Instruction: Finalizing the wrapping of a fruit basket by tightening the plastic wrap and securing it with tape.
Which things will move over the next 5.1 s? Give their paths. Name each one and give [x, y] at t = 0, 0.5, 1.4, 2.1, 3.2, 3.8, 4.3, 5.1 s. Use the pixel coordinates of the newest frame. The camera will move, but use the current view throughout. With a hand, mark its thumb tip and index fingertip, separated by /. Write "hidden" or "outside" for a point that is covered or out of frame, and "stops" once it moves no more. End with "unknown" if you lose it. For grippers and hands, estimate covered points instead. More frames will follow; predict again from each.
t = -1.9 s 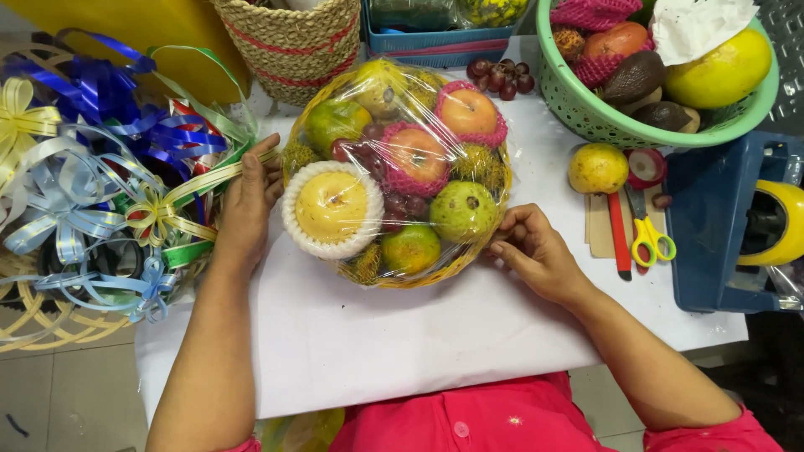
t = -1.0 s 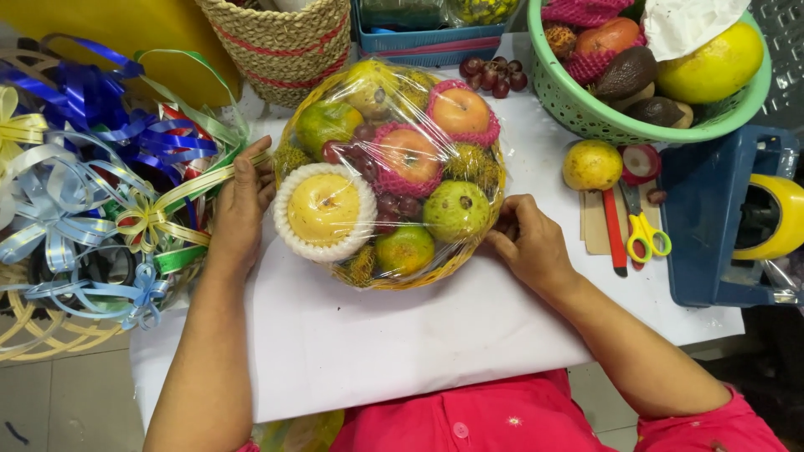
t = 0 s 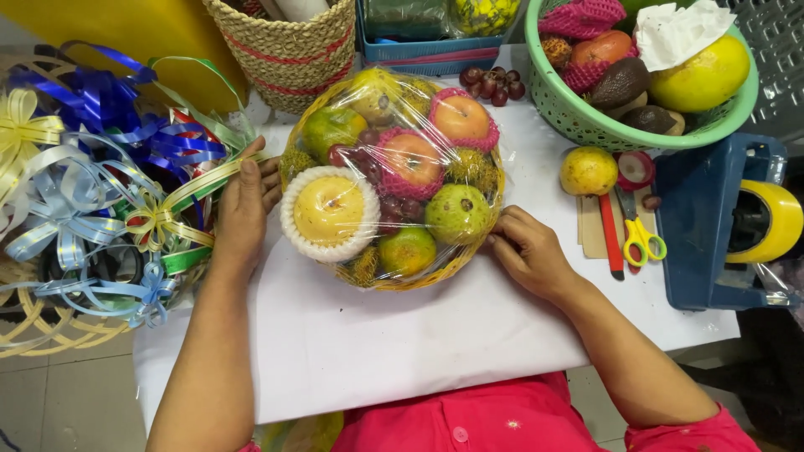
left hand: [243, 160]/[261, 139] [254, 166]/[261, 159] [233, 162]/[249, 141] [232, 158]/[261, 141] [241, 159]/[259, 143] [250, 163]/[276, 181] [261, 166]/[283, 158] [250, 163]/[258, 141]
right hand: [490, 233]/[485, 235] [525, 206]/[528, 172] [557, 182]/[525, 164] [570, 183]/[522, 175] [574, 176]/[520, 171] [560, 180]/[518, 166] [557, 186]/[524, 163] [561, 187]/[517, 172]

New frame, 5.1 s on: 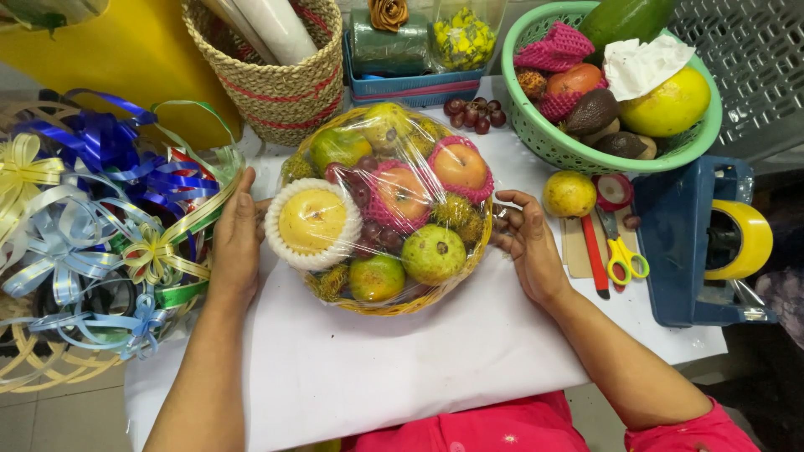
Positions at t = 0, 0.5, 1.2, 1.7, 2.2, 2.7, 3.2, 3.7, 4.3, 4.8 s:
strip of clear tape: hidden hidden [748, 299] [744, 290] [762, 317] [748, 301] [748, 304] stops
left hand: [241, 194]/[250, 171] [254, 195]/[265, 176] [267, 204]/[273, 182] stops
right hand: [540, 208]/[500, 195] [532, 210]/[525, 187] [764, 296]/[748, 297] [756, 299]/[759, 296] [790, 316]/[780, 322] [758, 318]/[753, 324] [760, 320]/[760, 327] [754, 323]/[763, 325] [762, 319]/[760, 329] [755, 323]/[765, 332]

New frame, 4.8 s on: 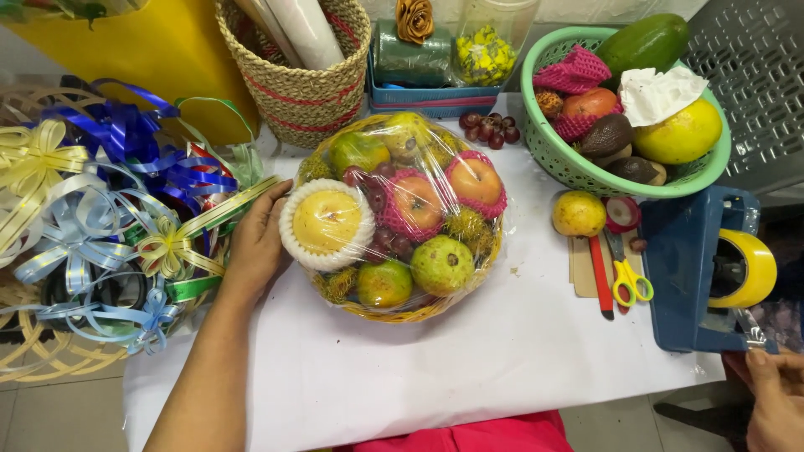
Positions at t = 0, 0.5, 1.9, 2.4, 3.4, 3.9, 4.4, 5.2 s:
strip of clear tape: [752, 334] [752, 336] [773, 356] [518, 265] hidden hidden hidden hidden
right hand: [754, 350]/[763, 359] [755, 351]/[767, 353] [758, 360]/[778, 359] [529, 265]/[522, 259] [494, 263]/[487, 268] [487, 266]/[484, 263] [484, 268]/[483, 262] [489, 258]/[500, 247]

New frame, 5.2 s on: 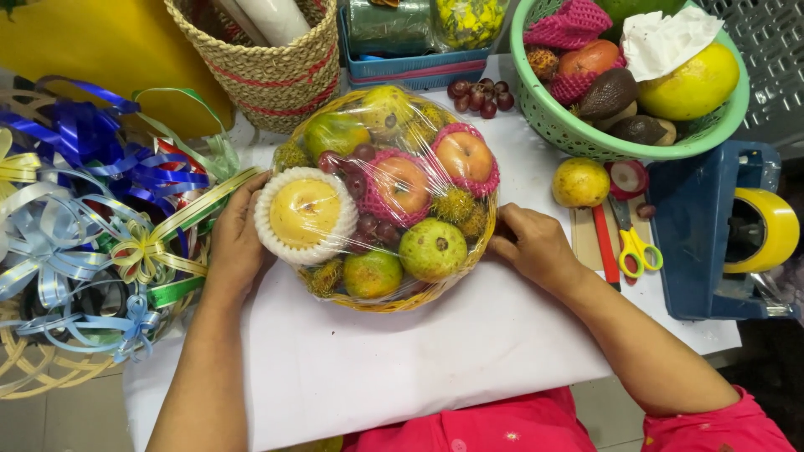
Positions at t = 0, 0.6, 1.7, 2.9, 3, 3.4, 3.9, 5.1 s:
strip of clear tape: hidden hidden hidden [781, 306] [783, 306] [779, 303] [774, 301] [509, 248]
right hand: [487, 238]/[497, 225] [487, 227]/[496, 230] [612, 254]/[611, 244] outside/[798, 293] outside/[797, 308] [794, 316]/[780, 320] [790, 313]/[789, 318] [511, 260]/[519, 233]

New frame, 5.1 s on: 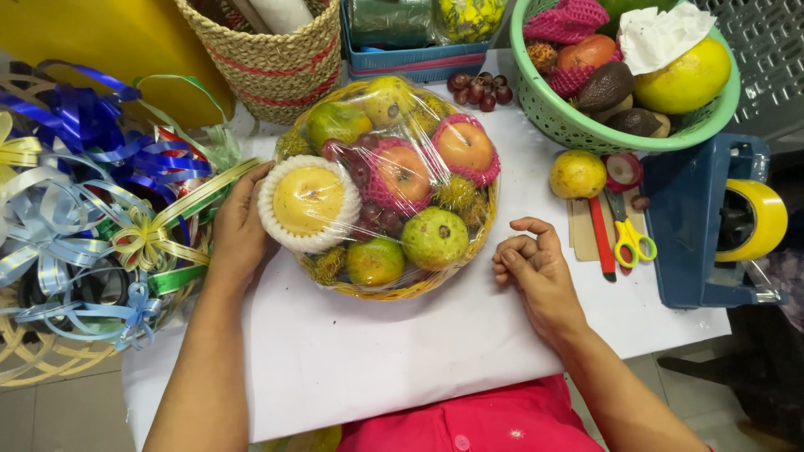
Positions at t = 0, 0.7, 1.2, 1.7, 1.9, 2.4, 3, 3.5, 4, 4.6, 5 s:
right hand: [508, 252]/[515, 226] [485, 244]/[489, 222] [482, 240]/[486, 238] [481, 242]/[479, 243] [480, 242]/[477, 242] [489, 247]/[481, 241] [486, 247]/[473, 256] [485, 248]/[480, 255] [474, 253]/[473, 271] [477, 245]/[476, 272] [492, 229]/[485, 246]

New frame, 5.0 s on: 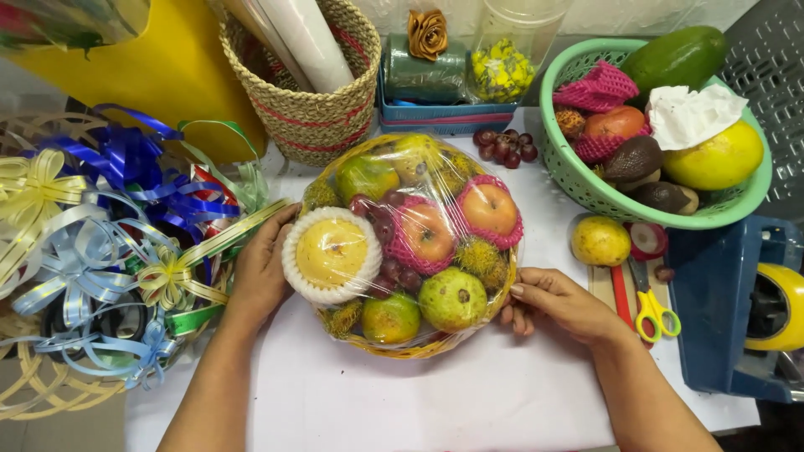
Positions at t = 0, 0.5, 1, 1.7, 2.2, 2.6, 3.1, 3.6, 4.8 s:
left hand: [284, 223]/[297, 204] [286, 223]/[298, 202] [283, 227]/[299, 209] [278, 231]/[297, 215] [278, 229]/[296, 209] [283, 228]/[299, 206] [285, 232]/[302, 211] [291, 237]/[307, 214] [295, 239]/[307, 213]
right hand: [510, 288]/[501, 303] [514, 286]/[496, 293] [513, 278]/[500, 282] [525, 254]/[514, 234] [526, 255]/[516, 227] [529, 246]/[518, 218] [525, 225]/[514, 199] stops

